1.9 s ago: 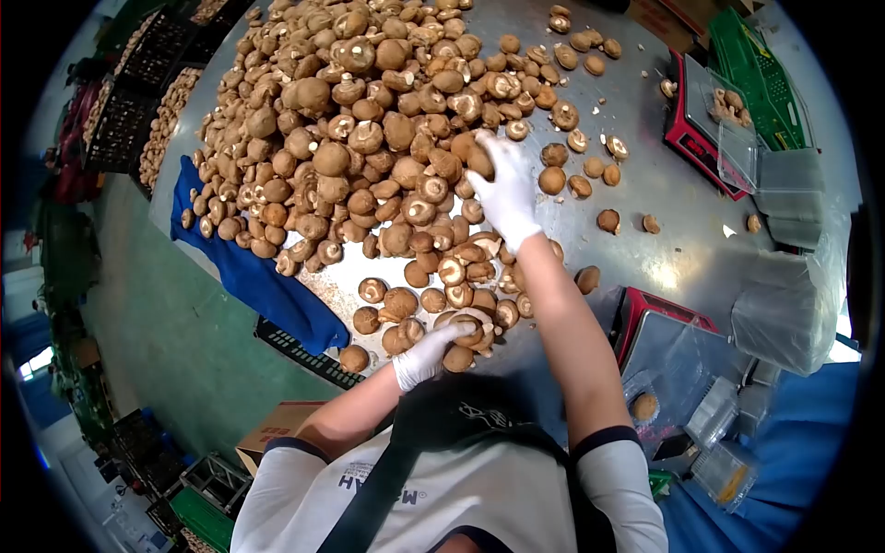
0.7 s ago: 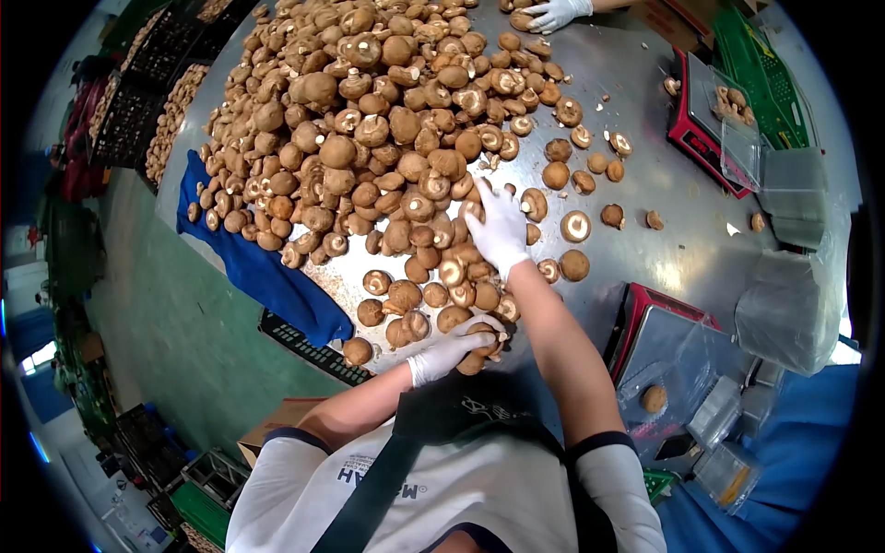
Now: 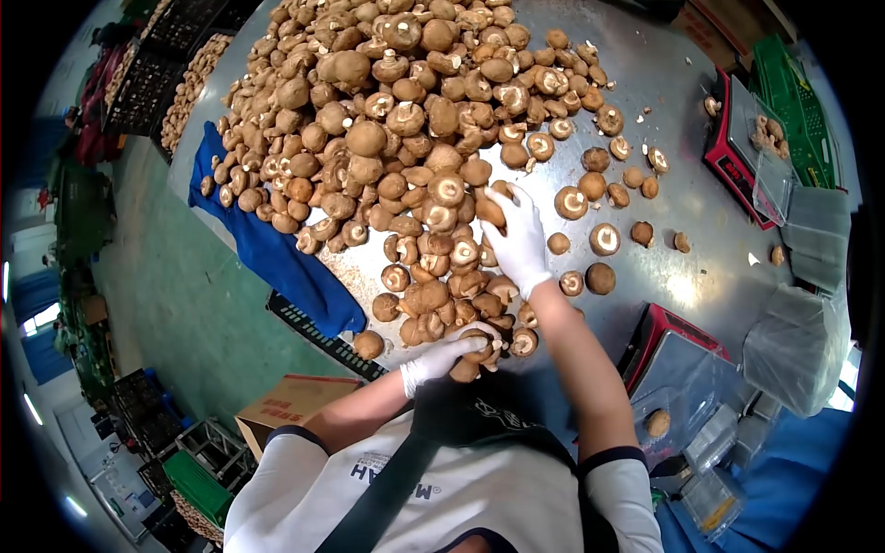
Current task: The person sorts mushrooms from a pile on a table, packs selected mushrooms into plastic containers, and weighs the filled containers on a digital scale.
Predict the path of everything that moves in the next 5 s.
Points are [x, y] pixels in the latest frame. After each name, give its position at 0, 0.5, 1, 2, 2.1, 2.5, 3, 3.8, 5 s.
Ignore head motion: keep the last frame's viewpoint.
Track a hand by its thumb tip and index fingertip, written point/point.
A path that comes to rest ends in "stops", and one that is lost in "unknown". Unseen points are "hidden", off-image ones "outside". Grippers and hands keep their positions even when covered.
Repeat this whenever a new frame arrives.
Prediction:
handful of brown mushrooms: [474, 351] [471, 348] [468, 341] [471, 348] [493, 356] [692, 466] [660, 432] stops
cluster of brown mushrooms: [440, 290] [440, 290] [440, 290] [440, 290] [440, 290] [440, 290] [461, 279] [416, 339] hidden
left hand: [483, 342]/[497, 339] [475, 335]/[490, 333] [470, 331]/[488, 327] [467, 319]/[493, 324] [494, 329]/[530, 346] [701, 474]/[704, 448] [549, 300]/[552, 259] [419, 387]/[413, 369] [409, 318]/[389, 282]
right hand: [486, 223]/[492, 192] [503, 205]/[511, 183] [500, 223]/[499, 206] [483, 344]/[497, 302] [485, 382]/[511, 343] [697, 476]/[710, 459] [645, 395]/[671, 372] [439, 403]/[440, 353] [666, 210]/[686, 206]

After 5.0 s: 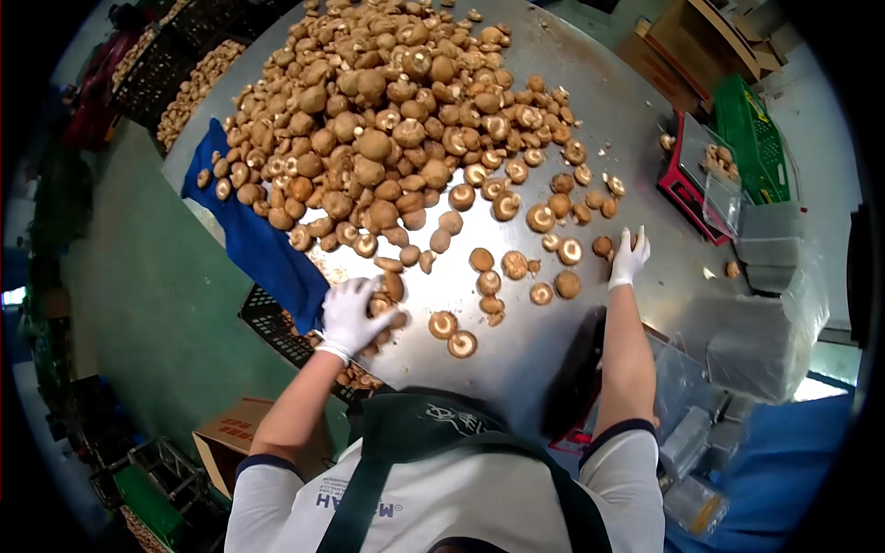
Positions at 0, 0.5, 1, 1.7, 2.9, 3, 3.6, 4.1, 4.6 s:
small batch of brown mushrooms: [477, 297] [424, 325] [331, 384] hidden hidden hidden hidden hidden hidden
heap of brown mushrooms: hidden hidden [352, 165] [420, 94] [445, 240] [442, 242] [446, 242] [417, 303] [385, 355]
left hand: [394, 312]/[378, 278] [402, 345]/[399, 328] [322, 369]/[318, 355] outside [431, 250]/[435, 206] [419, 223]/[427, 187] [457, 146]/[456, 113] [393, 257]/[395, 219] [337, 353]/[322, 330]
right hand: [624, 228]/[642, 225] [448, 290]/[451, 272] [332, 407]/[311, 378] [491, 35]/[501, 25] [495, 213]/[483, 191] [541, 164]/[534, 142] [498, 144]/[501, 125] [441, 269]/[442, 244] [410, 376]/[401, 345]

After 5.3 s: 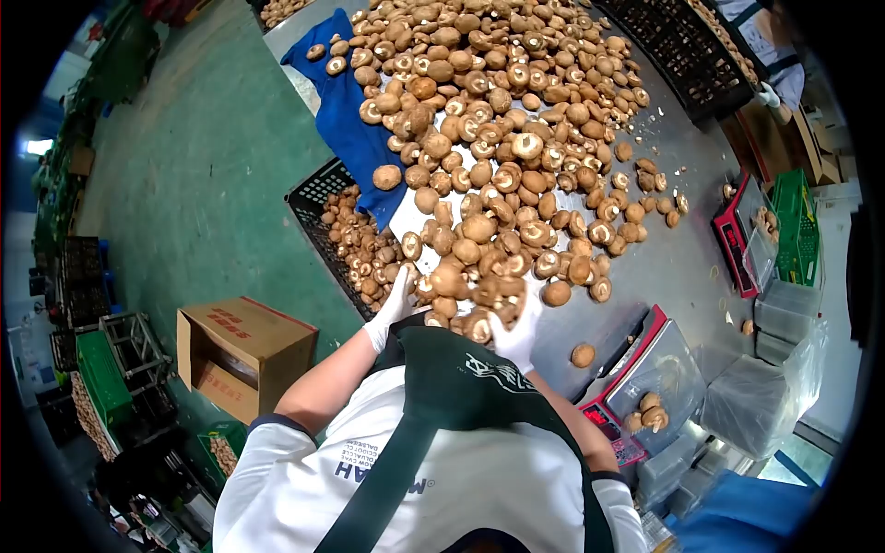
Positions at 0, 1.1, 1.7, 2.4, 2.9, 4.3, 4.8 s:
heap of brown mushrooms: [467, 283] [521, 227] hidden hidden hidden hidden hidden
heap of brown mushrooms: hidden [595, 147] [595, 154] [503, 219] [430, 256] [411, 249] hidden
left hand: [403, 264]/[422, 269] [492, 245]/[490, 199] [621, 121]/[624, 93] [518, 186]/[526, 166] [344, 244]/[354, 238] [376, 216]/[344, 196] [555, 273]/[568, 238]
right hand: [486, 316]/[527, 287] [540, 270]/[568, 248] [671, 181]/[685, 176] [540, 213]/[551, 187] [487, 262]/[500, 221] [615, 280]/[630, 272] [559, 257]/[581, 240]

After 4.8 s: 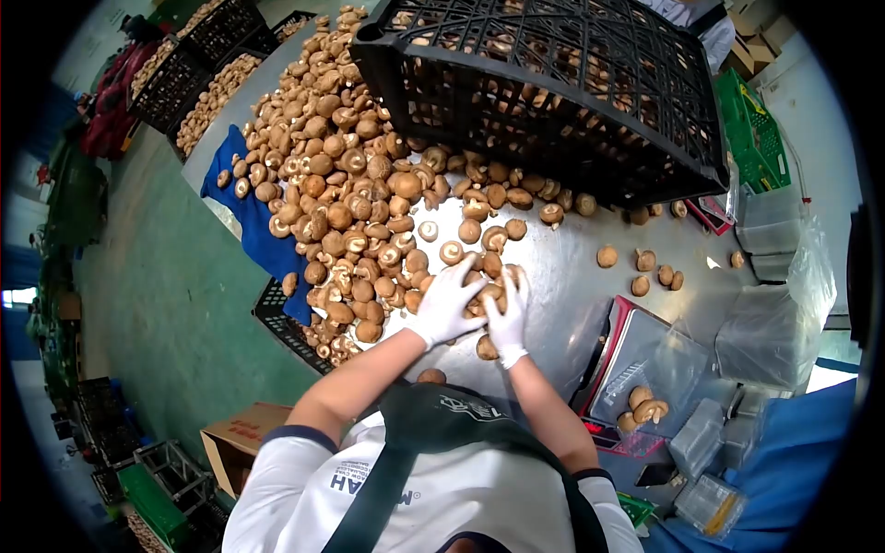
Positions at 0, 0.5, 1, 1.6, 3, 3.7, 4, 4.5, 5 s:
small batch of brown mushrooms: [484, 288] [373, 354] [368, 357] hidden hidden hidden hidden hidden hidden
cluster of brown mushrooms: hidden hidden hidden hidden [494, 278] [473, 371] [451, 352] [468, 349] [452, 354]
left hand: [484, 317]/[485, 279] [358, 350]/[355, 327] [354, 356]/[357, 354] [369, 307]/[338, 273] [480, 245]/[481, 224] [444, 376]/[456, 360] [372, 283]/[356, 257] [359, 338]/[350, 312] [386, 347]/[380, 333]
right hand: [486, 298]/[503, 272] [384, 380]/[369, 345] [388, 378]/[378, 340] [583, 242]/[614, 226] [519, 264]/[518, 240] [506, 396]/[536, 364] [505, 353]/[520, 322] [502, 397]/[525, 372] [499, 373]/[506, 354]

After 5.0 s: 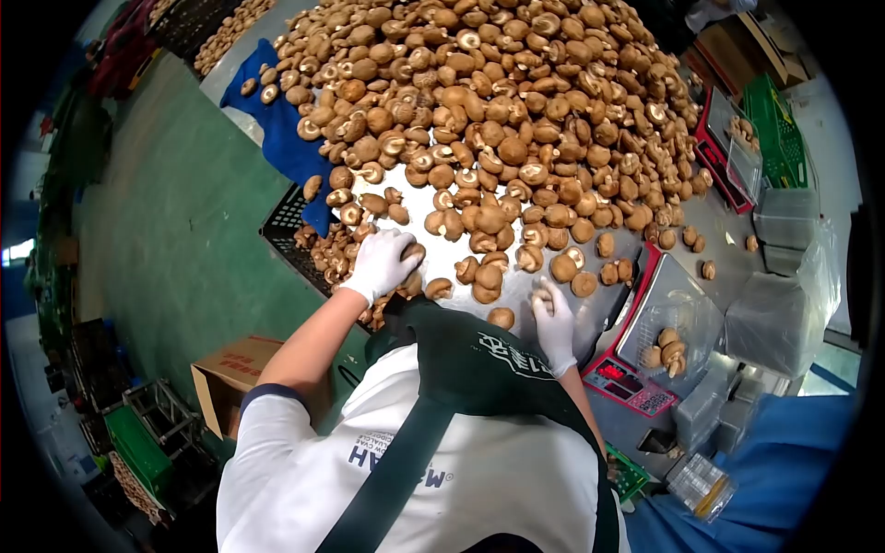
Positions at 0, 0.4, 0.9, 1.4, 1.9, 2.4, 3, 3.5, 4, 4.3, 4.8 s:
handful of large brown mushrooms: hidden hidden [473, 236] [432, 240] [492, 252] [503, 301] [500, 297] [495, 280] [518, 289] [530, 310] [613, 371]
few large brown mushrooms: [543, 297] [501, 314] [554, 301] [530, 261] [572, 300] [525, 321] [520, 311] hidden hidden hidden hidden
pair of brown mushrooms: hidden hidden hidden hidden hidden hidden [573, 243] [553, 237] [566, 305] [557, 340] [634, 402]
left hand: [417, 257]/[411, 243] [490, 256]/[502, 232] [481, 252]/[482, 233] [424, 221]/[439, 223] [490, 262]/[501, 245] [516, 314]/[521, 293] [517, 292]/[519, 296] [515, 307]/[526, 265] [524, 299]/[549, 256] [538, 309]/[567, 283] [608, 417]/[668, 363]
right hand: [532, 299]/[540, 280] [496, 319]/[502, 295] [575, 298]/[552, 283] [525, 267]/[543, 251] [587, 294]/[568, 281] [529, 308]/[521, 304] [517, 305]/[527, 279] [547, 243]/[555, 229] [570, 300]/[566, 269] [552, 327]/[559, 301] [666, 402]/[665, 373]

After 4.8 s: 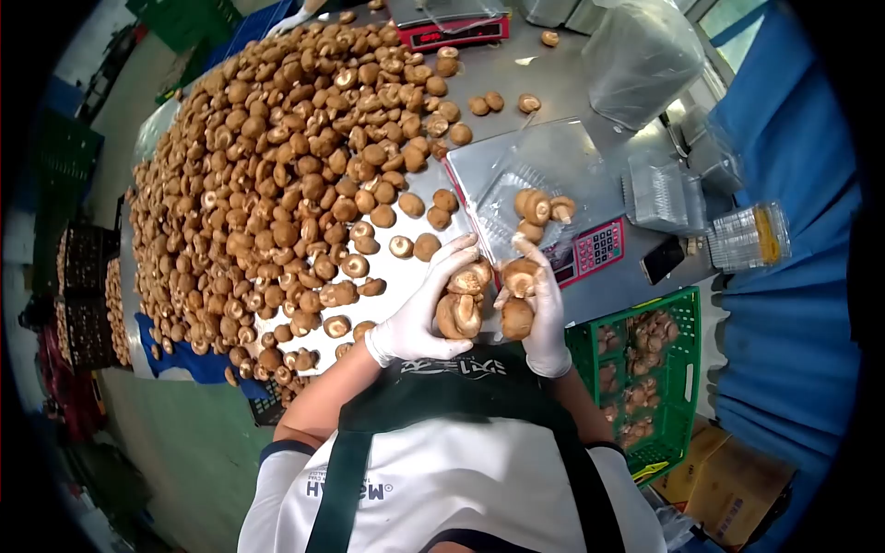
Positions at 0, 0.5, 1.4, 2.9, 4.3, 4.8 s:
handful of large brown mushrooms: [462, 300] [524, 215] [539, 215] stops
pair of brown mushrooms: [519, 297] [553, 207] [502, 190] stops
small batch of brown mushrooms: hidden hidden [338, 321] [329, 340] [337, 352] [305, 383]
left hand: [470, 350]/[474, 250] [539, 207]/[524, 194] [317, 376]/[295, 361] [290, 350]/[310, 334] [332, 375]/[317, 361] [302, 388]/[271, 379]
right hand: [541, 266]/[518, 244] [560, 212]/[569, 186] [425, 266]/[425, 224] [359, 331]/[349, 299] [352, 334]/[338, 321] [318, 391]/[305, 370]

